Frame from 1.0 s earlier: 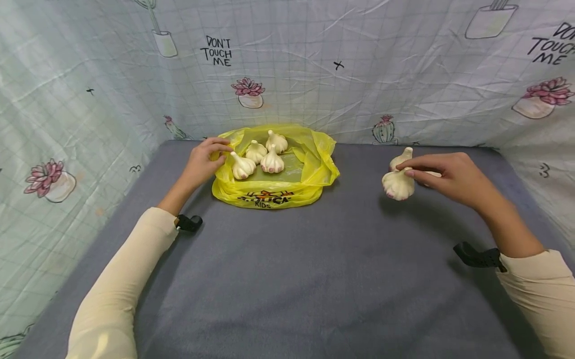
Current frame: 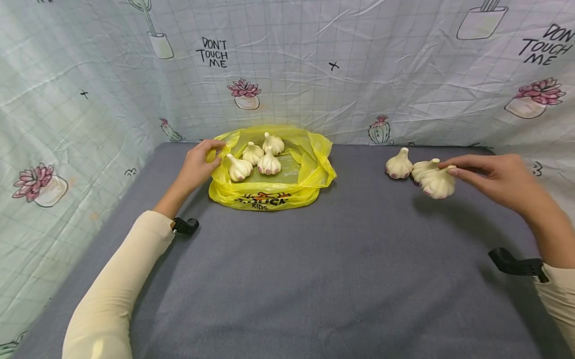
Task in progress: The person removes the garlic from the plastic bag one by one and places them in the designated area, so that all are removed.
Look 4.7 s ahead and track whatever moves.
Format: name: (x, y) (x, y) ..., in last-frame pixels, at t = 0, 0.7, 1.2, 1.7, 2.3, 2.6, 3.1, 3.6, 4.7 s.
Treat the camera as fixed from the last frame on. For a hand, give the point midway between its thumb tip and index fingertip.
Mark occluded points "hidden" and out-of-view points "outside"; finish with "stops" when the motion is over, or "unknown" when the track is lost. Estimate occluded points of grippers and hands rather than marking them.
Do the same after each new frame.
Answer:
white garlic bulb: (438, 183) (459, 177) (466, 173) (472, 168) (468, 165) (467, 168) (460, 173) (455, 171) (453, 182)
right hand: (446, 169) (472, 163) (478, 160) (480, 153) (474, 150) (472, 153) (463, 159) (456, 158) (458, 165)

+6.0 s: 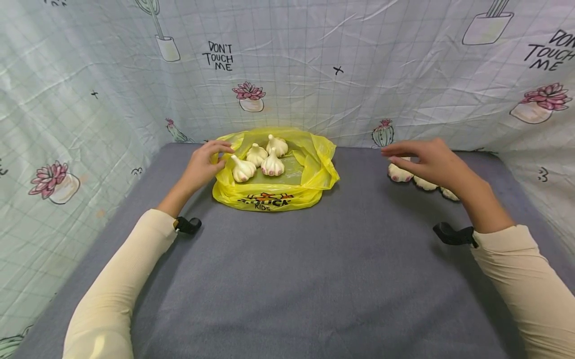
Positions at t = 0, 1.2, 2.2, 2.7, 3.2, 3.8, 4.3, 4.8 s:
white garlic bulb: (273, 166) (273, 166) (273, 166) (275, 163) (294, 157) (306, 165) (314, 170) (331, 168)
right hand: (386, 158) (301, 152) (271, 152) (273, 153) (294, 148) (308, 156) (316, 160) (324, 154)

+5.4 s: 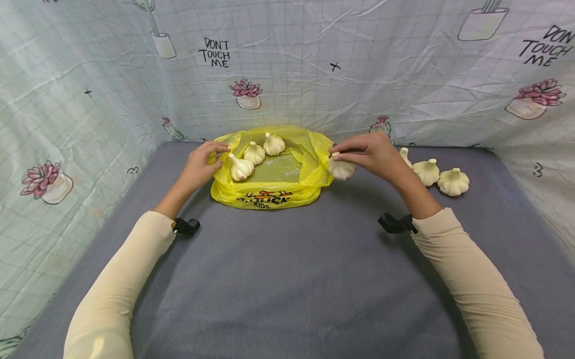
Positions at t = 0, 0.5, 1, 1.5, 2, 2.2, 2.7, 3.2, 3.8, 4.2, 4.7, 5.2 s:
white garlic bulb: (341, 167) (360, 166) (373, 167) (378, 169) (388, 171) (392, 171) (396, 174) (403, 179) (407, 182) (404, 183) stops
right hand: (333, 155) (353, 155) (368, 158) (378, 159) (386, 159) (391, 159) (396, 162) (404, 165) (407, 170) (405, 171) stops

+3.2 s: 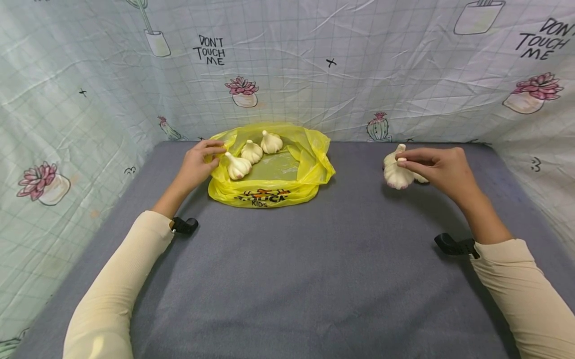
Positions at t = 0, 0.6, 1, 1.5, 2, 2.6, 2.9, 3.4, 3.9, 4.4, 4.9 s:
right hand: (401, 162) (404, 167) (402, 167) (400, 169) (401, 170) (400, 170) (402, 166) (393, 160) (373, 158) (351, 160) (327, 159)

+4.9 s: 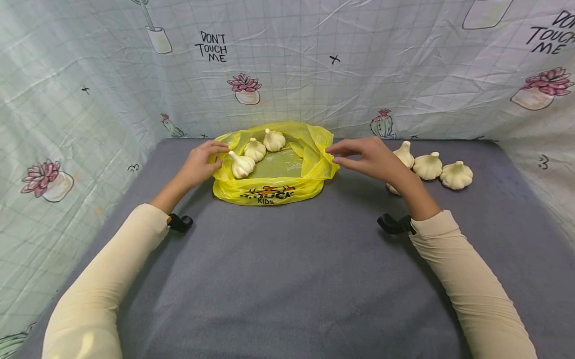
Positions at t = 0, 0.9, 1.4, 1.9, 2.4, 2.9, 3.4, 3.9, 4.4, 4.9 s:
white garlic bulb: (243, 166) (243, 166) (243, 166) (241, 165) (246, 166) (270, 166) (308, 165) (350, 170) (384, 170) (416, 173)
left hand: (223, 156) (220, 155) (219, 153) (219, 153) (218, 153) (217, 153) (212, 150) (214, 154) (217, 157) (222, 159)
right hand: (331, 157) (257, 156) (233, 153) (226, 155) (231, 156) (258, 159) (299, 154) (346, 160) (384, 159) (416, 161)

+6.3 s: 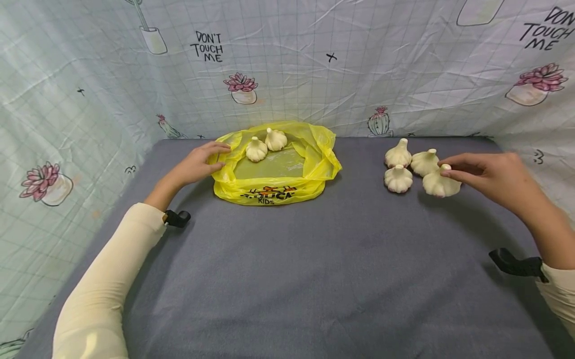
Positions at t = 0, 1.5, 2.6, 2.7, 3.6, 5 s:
white garlic bulb: (441, 182) (436, 187) (430, 186) (430, 186) (426, 184) (426, 184)
right hand: (445, 171) (440, 176) (435, 177) (435, 176) (410, 161) (260, 134)

